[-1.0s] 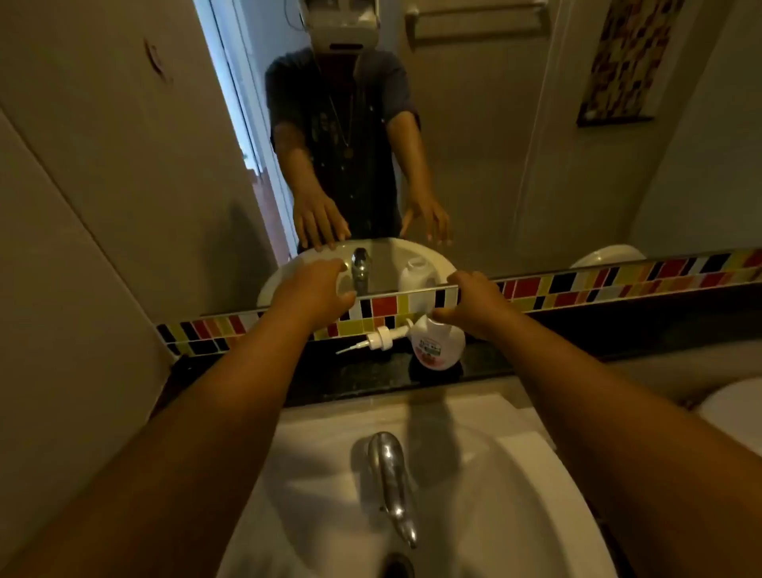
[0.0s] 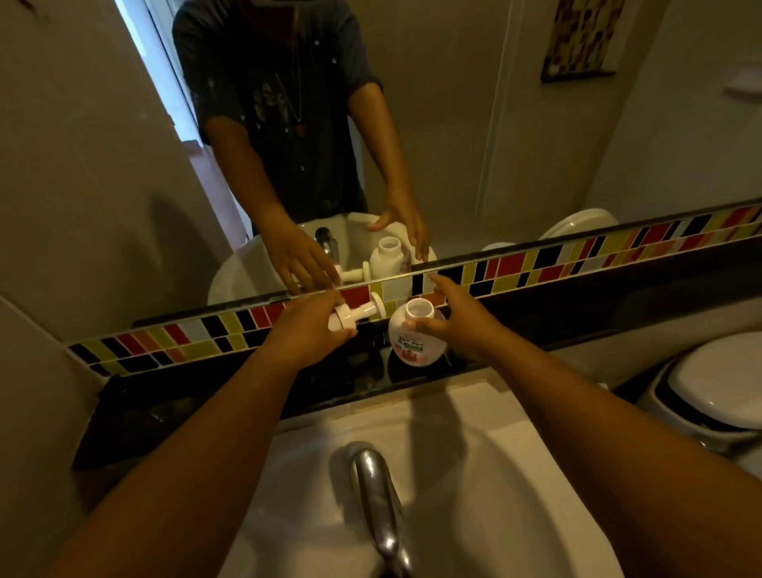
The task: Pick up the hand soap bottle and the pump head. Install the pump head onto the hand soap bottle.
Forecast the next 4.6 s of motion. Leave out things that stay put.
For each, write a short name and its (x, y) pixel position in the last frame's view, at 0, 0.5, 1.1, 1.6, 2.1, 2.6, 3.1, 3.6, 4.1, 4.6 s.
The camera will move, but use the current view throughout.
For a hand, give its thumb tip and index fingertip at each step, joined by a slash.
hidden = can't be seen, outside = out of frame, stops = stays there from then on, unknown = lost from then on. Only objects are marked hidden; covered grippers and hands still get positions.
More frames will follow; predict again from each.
white pump head: (354, 315) (402, 280) (443, 227) (435, 246) (428, 276) (420, 293) (416, 293) stops
left hand: (357, 333)/(348, 304) (399, 294)/(395, 266) (439, 247)/(427, 227) (438, 269)/(422, 243) (430, 299)/(422, 275) (419, 319)/(413, 287) (438, 316)/(419, 287) (433, 320)/(420, 292) (413, 326)/(407, 300) (424, 321)/(414, 285)
right hand: (405, 320)/(427, 272) (421, 278)/(414, 249) (450, 205)/(449, 200) (430, 232)/(434, 209) (433, 266)/(432, 245) (418, 354)/(428, 313) stops

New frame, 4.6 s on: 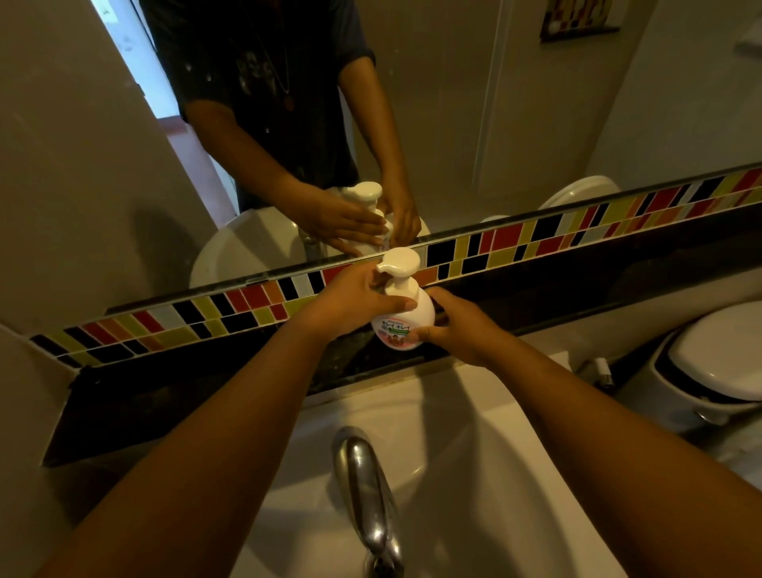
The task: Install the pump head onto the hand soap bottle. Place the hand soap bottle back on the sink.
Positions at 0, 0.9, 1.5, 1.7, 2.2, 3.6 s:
white hand soap bottle: (402, 318) (404, 319) (339, 336) (321, 334) stops
white pump head: (400, 273) (402, 273) (335, 289) (315, 285) stops
left hand: (412, 300)/(401, 261) (419, 302)/(405, 265) (355, 340)/(338, 292) (333, 343)/(317, 296) stops
right hand: (410, 333)/(414, 294) (396, 336)/(404, 291) (347, 355)/(355, 287) (341, 284)/(358, 227) (286, 299)/(310, 266) (300, 294)/(317, 245)

